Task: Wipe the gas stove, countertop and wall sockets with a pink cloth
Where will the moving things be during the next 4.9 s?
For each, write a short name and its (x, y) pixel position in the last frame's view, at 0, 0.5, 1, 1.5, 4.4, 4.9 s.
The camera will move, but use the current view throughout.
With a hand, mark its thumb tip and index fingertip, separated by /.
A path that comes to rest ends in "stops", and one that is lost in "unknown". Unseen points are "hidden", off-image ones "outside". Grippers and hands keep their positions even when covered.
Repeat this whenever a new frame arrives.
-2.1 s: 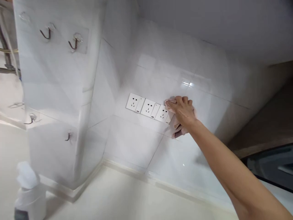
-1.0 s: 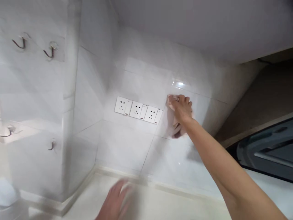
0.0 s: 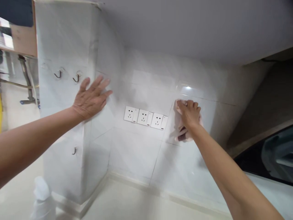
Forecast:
pink cloth: (184, 123) (188, 126) (191, 129) (189, 130) (142, 103) (143, 92)
left hand: (107, 97)/(110, 92) (114, 103)/(107, 99) (112, 103)/(109, 102) (112, 103)/(108, 102) (112, 108)/(112, 108) (107, 103)/(109, 108)
right hand: (179, 113)/(179, 102) (181, 116)/(181, 105) (186, 113)/(183, 105) (184, 117)/(181, 109) (132, 104)/(127, 95) (129, 97)/(126, 89)

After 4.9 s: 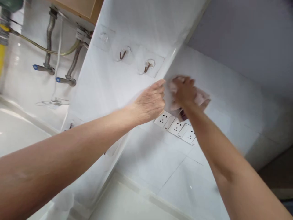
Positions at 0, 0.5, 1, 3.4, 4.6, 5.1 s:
pink cloth: (188, 100) (195, 103) (193, 100) (242, 122) (173, 72) (144, 154)
left hand: (160, 103)/(156, 108) (160, 103)/(155, 110) (160, 103)/(155, 110) (165, 105)/(160, 107) (166, 101)/(172, 93) (166, 104)/(168, 99)
right hand: (169, 99)/(167, 89) (177, 101)/(178, 86) (187, 94)/(185, 81) (217, 103)/(226, 94) (177, 57)/(182, 49) (151, 134)/(149, 129)

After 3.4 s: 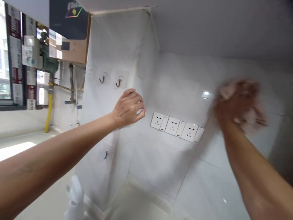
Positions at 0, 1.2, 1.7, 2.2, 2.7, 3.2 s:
pink cloth: (244, 107) (154, 77) (139, 156) (161, 142) (138, 104) (144, 101)
left hand: (144, 108)/(142, 111) (143, 104)/(146, 96) (144, 107)/(146, 102) unknown
right hand: (208, 93)/(217, 82) (152, 65)/(156, 56) (144, 137)/(144, 133) (163, 128)/(161, 112) (231, 110)/(237, 99) (233, 110)/(238, 98)

